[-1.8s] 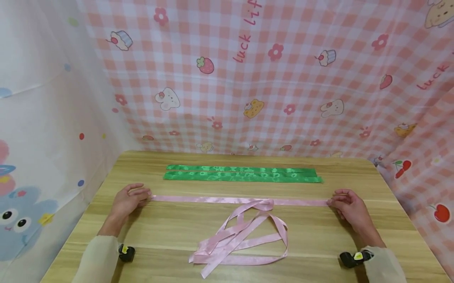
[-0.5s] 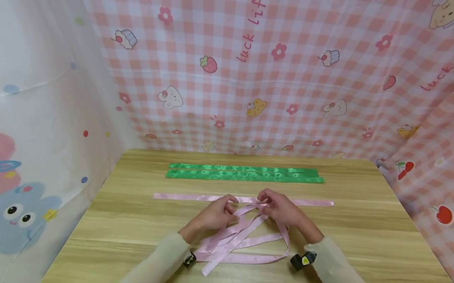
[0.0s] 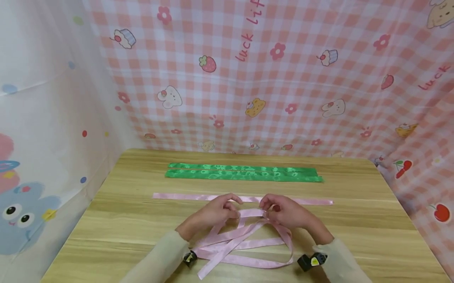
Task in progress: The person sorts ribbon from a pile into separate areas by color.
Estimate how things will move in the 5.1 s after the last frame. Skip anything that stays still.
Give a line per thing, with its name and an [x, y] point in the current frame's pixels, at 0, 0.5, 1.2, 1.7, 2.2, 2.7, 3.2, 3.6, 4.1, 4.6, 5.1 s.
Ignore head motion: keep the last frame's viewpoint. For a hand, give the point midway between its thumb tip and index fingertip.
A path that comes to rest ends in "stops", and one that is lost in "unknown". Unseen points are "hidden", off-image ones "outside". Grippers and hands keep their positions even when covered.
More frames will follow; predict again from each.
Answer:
pink satin ribbon: [252, 213] [253, 200] [246, 196] [243, 194] [245, 193] [244, 193] [245, 195] [245, 203] [245, 205] [248, 203] [247, 202]
left hand: [240, 207] [235, 193] [201, 186] [176, 184] [164, 182] [156, 182] [151, 183] [153, 193] stops
right hand: [260, 210] [269, 199] [289, 190] [307, 190] [321, 190] [328, 193] [333, 195] [332, 201] stops

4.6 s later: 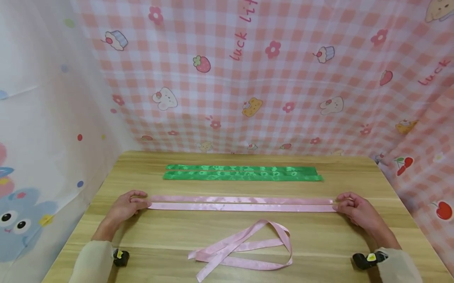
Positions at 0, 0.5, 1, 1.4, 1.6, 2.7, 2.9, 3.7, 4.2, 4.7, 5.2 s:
pink satin ribbon: [284, 235] [284, 235] [284, 235] [284, 235] [284, 235] [267, 221] [265, 218] [258, 210] [246, 204] [242, 202] [241, 202]
left hand: [152, 196] [151, 196] [148, 193] [159, 188] [174, 190] [243, 218] [246, 217] [223, 194] [189, 190] [161, 191] [149, 191]
right hand: [329, 200] [329, 199] [331, 197] [318, 193] [297, 200] [261, 215] [262, 214] [283, 213] [302, 202] [319, 197] [328, 198]

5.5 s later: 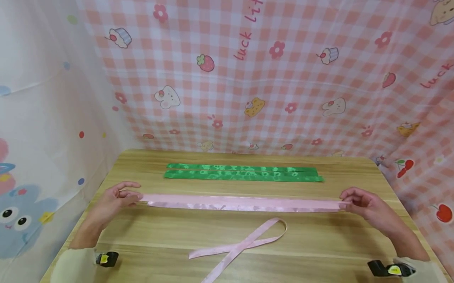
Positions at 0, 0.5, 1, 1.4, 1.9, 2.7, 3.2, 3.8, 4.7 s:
pink satin ribbon: [242, 201] [242, 205] [243, 209] [243, 211] [244, 212] [244, 214] stops
pink satin ribbon: [273, 221] [273, 221] [273, 221] [273, 221] [273, 221] [273, 221] [273, 221] [273, 221] [263, 212]
left hand: [146, 189] [147, 191] [149, 197] [151, 199] [152, 200] [149, 200] [147, 198] [209, 212] [254, 209]
right hand: [334, 199] [332, 202] [334, 204] [333, 204] [335, 205] [334, 207] [336, 203] [286, 214] [265, 207]

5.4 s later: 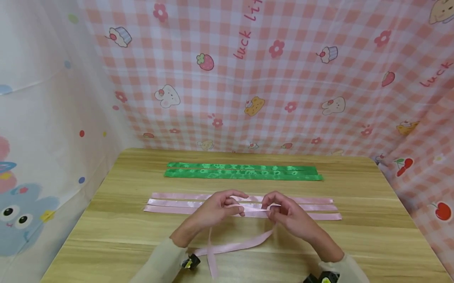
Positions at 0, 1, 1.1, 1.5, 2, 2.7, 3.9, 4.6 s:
pink satin ribbon: [259, 209] [252, 210] [251, 209] [247, 207] [242, 205] [242, 204] [243, 222] [242, 221]
left hand: [244, 200] [207, 194] [203, 193] [183, 189] [164, 189] [150, 189] [147, 204] [147, 204]
right hand: [261, 207] [282, 206] [285, 206] [304, 205] [316, 205] [334, 204] [336, 216] [333, 214]

